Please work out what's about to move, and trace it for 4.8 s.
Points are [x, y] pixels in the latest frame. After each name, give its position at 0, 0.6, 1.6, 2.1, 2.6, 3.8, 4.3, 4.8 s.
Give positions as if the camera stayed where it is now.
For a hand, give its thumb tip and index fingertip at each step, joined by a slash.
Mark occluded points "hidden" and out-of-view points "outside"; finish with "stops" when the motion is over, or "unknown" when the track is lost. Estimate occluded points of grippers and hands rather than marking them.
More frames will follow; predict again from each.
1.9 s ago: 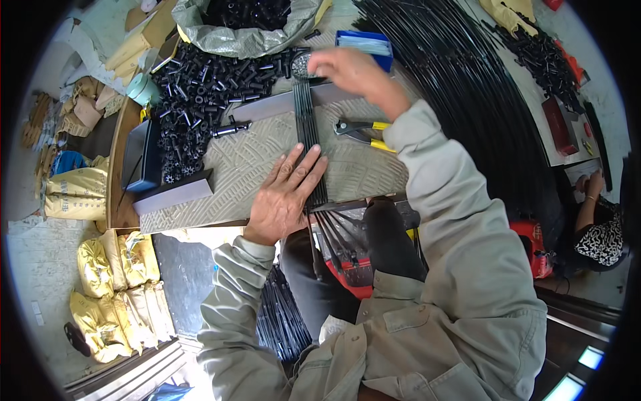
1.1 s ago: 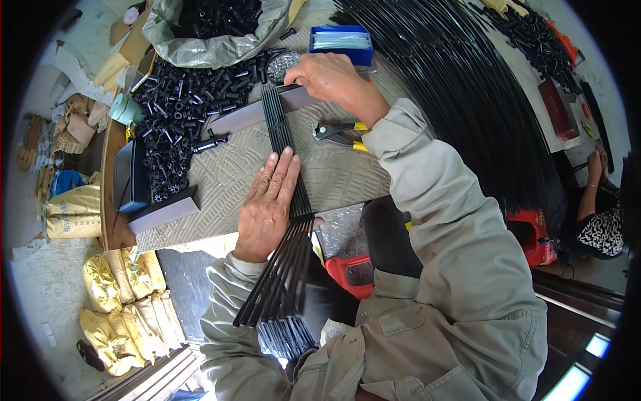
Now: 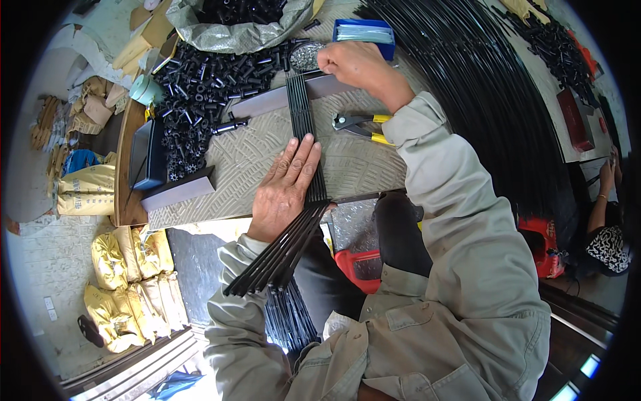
bundle of black umbrella ribs: [314, 185] [317, 180] hidden hidden [320, 194] [321, 162] [302, 236] [315, 232]
thin silver wire: hidden hidden hidden hidden hidden hidden [315, 233] [316, 197]
right hand: [332, 68]/[329, 65] [370, 25]/[370, 25] [332, 69]/[321, 73] [324, 70]/[315, 72] [319, 70]/[313, 70] [373, 19]/[371, 18] [386, 217]/[362, 217] [382, 191]/[340, 198]

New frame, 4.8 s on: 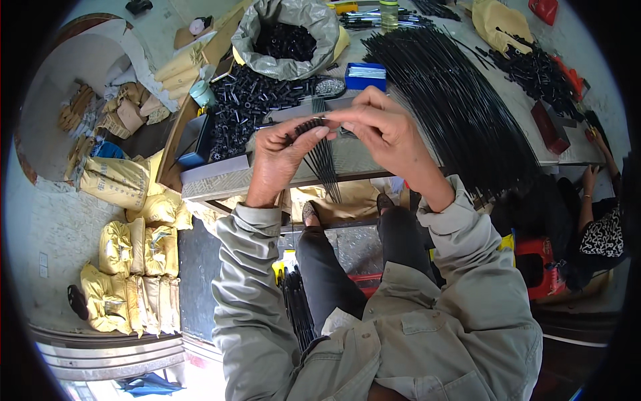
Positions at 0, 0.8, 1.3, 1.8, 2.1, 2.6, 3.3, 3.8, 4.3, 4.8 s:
bundle of black umbrella ribs: [320, 150] [315, 159] [319, 171] [413, 229] [362, 211] [338, 220] [356, 235] [349, 259] [347, 256] [346, 244]
thin silver wire: hidden hidden hidden hidden hidden hidden [349, 224] [337, 253] [331, 216] [335, 212]
thin silver wire: [322, 120] [314, 133] hidden hidden hidden hidden hidden hidden hidden hidden
black plastic umbrella runner: [268, 126] [268, 126] [268, 126] [268, 126] [268, 126] [268, 126] [268, 126] [268, 126] [269, 125] [287, 133]
left hand: [323, 133]/[328, 119] [323, 145]/[328, 135] [332, 163]/[325, 134] [368, 207]/[360, 176] [319, 198]/[295, 182] [356, 257]/[350, 248] [375, 280]/[375, 271] [346, 264]/[365, 253] [334, 222]/[347, 229] [333, 219]/[345, 225]
right hand: [356, 127]/[333, 114] [349, 129]/[330, 121] [314, 145]/[303, 131] [499, 309]/[499, 314] [476, 278]/[469, 256] [363, 284]/[361, 280] [362, 279]/[360, 276] [360, 243]/[348, 240] [277, 126]/[277, 119] [286, 134]/[281, 129]

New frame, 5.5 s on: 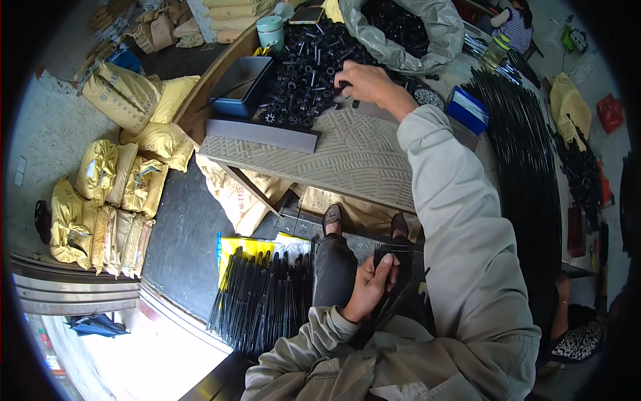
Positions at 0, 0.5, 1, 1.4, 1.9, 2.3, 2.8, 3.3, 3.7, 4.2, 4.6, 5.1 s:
bundle of black umbrella ribs: [393, 289] [393, 309] [411, 330] [418, 333] [418, 337] [418, 338] [413, 339] stops
thin silver wire: [397, 247] [398, 249] [429, 266] [435, 277] [434, 282] [434, 282] [431, 275] [432, 274] [434, 276] [430, 278] stops
thin silver wire: hidden [398, 243] [428, 260] [432, 271] [431, 277] [431, 277] [428, 268] [428, 267] [429, 269] [426, 272] stops
black plastic umbrella runner: [351, 90] [449, 215] [455, 233] [448, 239] [441, 243] [439, 241] [438, 242] [436, 243] [438, 246] [440, 246] [436, 244] [440, 251]
black plastic notched sleeve: [342, 85] [424, 223] [440, 248] [431, 262] [427, 263] [426, 262] [426, 262] [423, 266] [427, 270] [425, 269] [422, 269] [421, 265]
left hand: [388, 257]/[396, 265] [390, 254]/[402, 258] [415, 269]/[422, 272] [423, 288]/[423, 277] [425, 293]/[417, 270] [424, 293]/[415, 269] [422, 286]/[415, 268] [421, 286]/[416, 270] [422, 288]/[416, 270] [419, 290]/[413, 272] stops
right hand: [345, 90]/[343, 87] [425, 227]/[424, 218] [437, 248]/[432, 243] [431, 251]/[425, 247] [427, 255]/[424, 251] [422, 251]/[425, 250] [417, 253]/[427, 255] [412, 258]/[430, 255] [416, 265]/[431, 259] [418, 258]/[428, 259] [412, 257]/[422, 259] [428, 259]/[416, 256]

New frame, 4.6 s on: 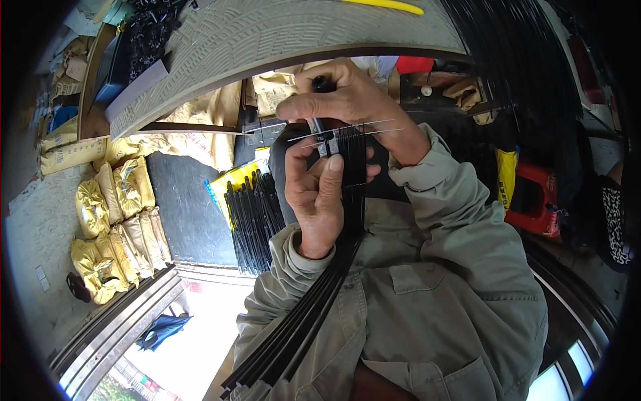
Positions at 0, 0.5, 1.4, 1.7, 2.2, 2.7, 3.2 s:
thin silver wire: [353, 135] [346, 136] [351, 169] [360, 176] [354, 162] [355, 163] [361, 161]
thin silver wire: [340, 128] [331, 129] [342, 160] [350, 167] [342, 153] [342, 158] [348, 156]
black plastic umbrella runner: [324, 84] [335, 90] [352, 122] [354, 131] [351, 104] [330, 93] [330, 88]
left hand: [334, 158]/[319, 136] [326, 159]/[314, 135] [333, 187]/[316, 159] [334, 192]/[327, 169] [338, 182]/[328, 159] [337, 187]/[316, 156] [343, 185]/[319, 151]
right hand: [280, 116]/[315, 112] [307, 109]/[303, 112] [341, 165]/[332, 156] [347, 172]/[341, 159] [345, 133]/[333, 114] [300, 138]/[303, 109] [300, 131]/[303, 109]

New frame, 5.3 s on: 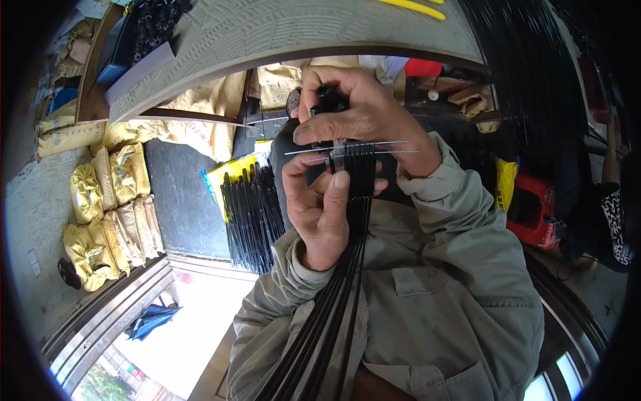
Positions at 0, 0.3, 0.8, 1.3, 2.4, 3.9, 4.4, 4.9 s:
thin silver wire: [363, 153] [363, 157] [359, 148] [357, 149] [335, 154] [306, 172] [304, 175] [311, 167]
thin silver wire: [347, 145] [346, 149] [343, 142] [341, 143] [318, 148] [300, 170] [296, 173] [303, 168]
black plastic umbrella runner: [330, 96] [334, 103] [333, 90] [331, 98] [378, 142] [343, 192] [342, 190] [358, 172]
black plastic notched sleeve: [320, 132] [325, 140] [324, 130] [322, 139] [297, 140] [269, 171] [264, 176] [289, 161]
left hand: [339, 179]/[317, 151] [340, 180]/[322, 157] [334, 174]/[317, 146] [336, 175]/[315, 147] [316, 175]/[295, 150] [280, 197]/[269, 178] [273, 202]/[268, 179] [289, 189]/[296, 162]
right hand: [300, 141]/[316, 117] [307, 153]/[322, 123] [302, 126]/[319, 116] [303, 131]/[315, 119] [371, 127]/[352, 134] [302, 204]/[307, 170] [307, 211]/[306, 192] [334, 170]/[328, 158]

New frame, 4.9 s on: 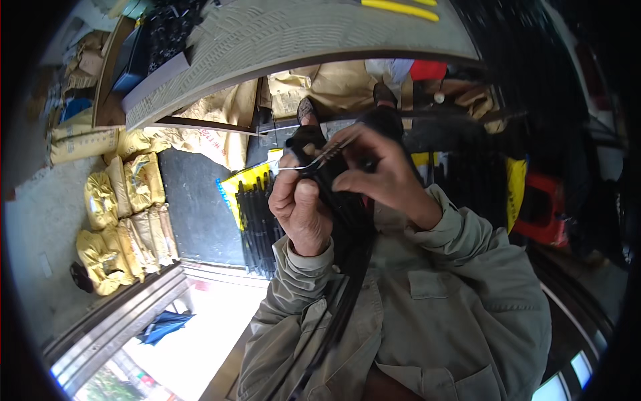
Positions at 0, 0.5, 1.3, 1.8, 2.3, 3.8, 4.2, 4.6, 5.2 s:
bundle of black umbrella ribs: [356, 236] [355, 230] [353, 228] [352, 230] [348, 237] [362, 234] [317, 214] [234, 212] [234, 228]
thin silver wire: [322, 159] [364, 154] [339, 157] [335, 160] [336, 159] hidden hidden hidden hidden
thin silver wire: [316, 160] [358, 152] [333, 156] [330, 159] [331, 161] hidden hidden hidden hidden
black plastic umbrella runner: [367, 163] [329, 96] [319, 99] [318, 100] [313, 98] [231, 139] [246, 132] [200, 166] [196, 196]
black plastic notched sleeve: [302, 154] [347, 138] [334, 141] [332, 144] [320, 135] [262, 165] [280, 161] [235, 181] [227, 205]
left hand: [303, 180]/[309, 156] [349, 172]/[341, 152] [343, 166]/[334, 140] [342, 172]/[333, 146] [322, 180]/[321, 152] [273, 200]/[288, 152] [268, 213]/[287, 148] [250, 210]/[229, 185] [235, 225]/[224, 207]
right hand: [344, 162]/[338, 152] [320, 120]/[304, 104] [312, 128]/[304, 88] [320, 130]/[300, 91] [331, 160]/[361, 79] [306, 194]/[310, 190] [317, 201]/[318, 189] [279, 204]/[276, 184] [265, 218]/[264, 208]

